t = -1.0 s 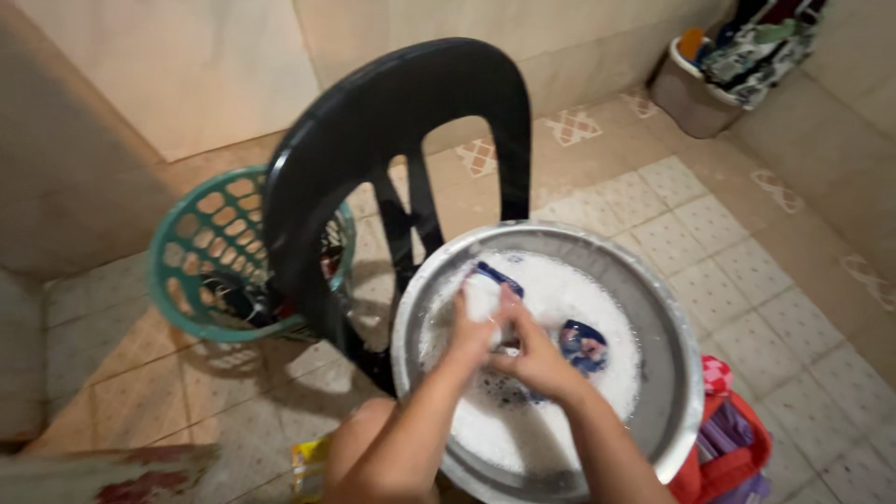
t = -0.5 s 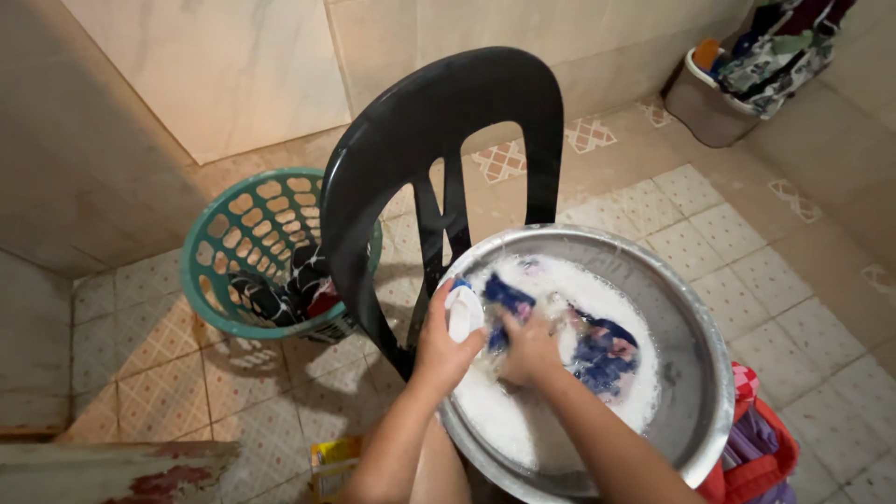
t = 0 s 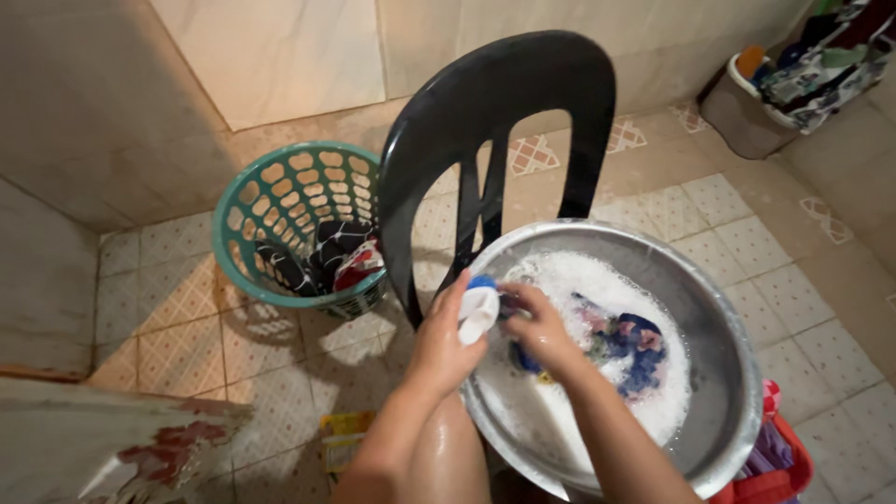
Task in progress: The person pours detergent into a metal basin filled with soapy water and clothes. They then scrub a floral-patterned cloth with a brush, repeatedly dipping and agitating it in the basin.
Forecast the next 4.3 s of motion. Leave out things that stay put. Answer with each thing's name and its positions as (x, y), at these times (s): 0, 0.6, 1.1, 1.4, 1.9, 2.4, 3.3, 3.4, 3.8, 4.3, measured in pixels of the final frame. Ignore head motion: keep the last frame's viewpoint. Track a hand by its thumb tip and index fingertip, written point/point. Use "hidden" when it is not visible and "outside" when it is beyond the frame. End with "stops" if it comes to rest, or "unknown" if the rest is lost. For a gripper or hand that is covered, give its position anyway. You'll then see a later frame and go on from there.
white and blue scrub brush: (479, 309) (284, 306) (345, 287) (353, 289) (298, 290) (313, 334) (719, 424) (765, 400) outside outside
red detergent sachet: (360, 262) (360, 262) (337, 262) (324, 246) (251, 250) (285, 363) (689, 216) (786, 193) outside outside
left hand: (484, 329)/(464, 267) (306, 312)/(264, 271) (343, 279)/(335, 277) (304, 245)/(306, 252) (227, 241)/(242, 231) (278, 318)/(292, 316) (765, 232)/(765, 258) (860, 181)/(836, 208) outside outside
right hand: (502, 325)/(502, 288) (282, 338)/(284, 281) (332, 306)/(332, 270) (341, 305)/(350, 276) (270, 317)/(291, 252) (301, 362)/(259, 289) (698, 351)/(705, 296) (758, 319)/(754, 261) outside outside

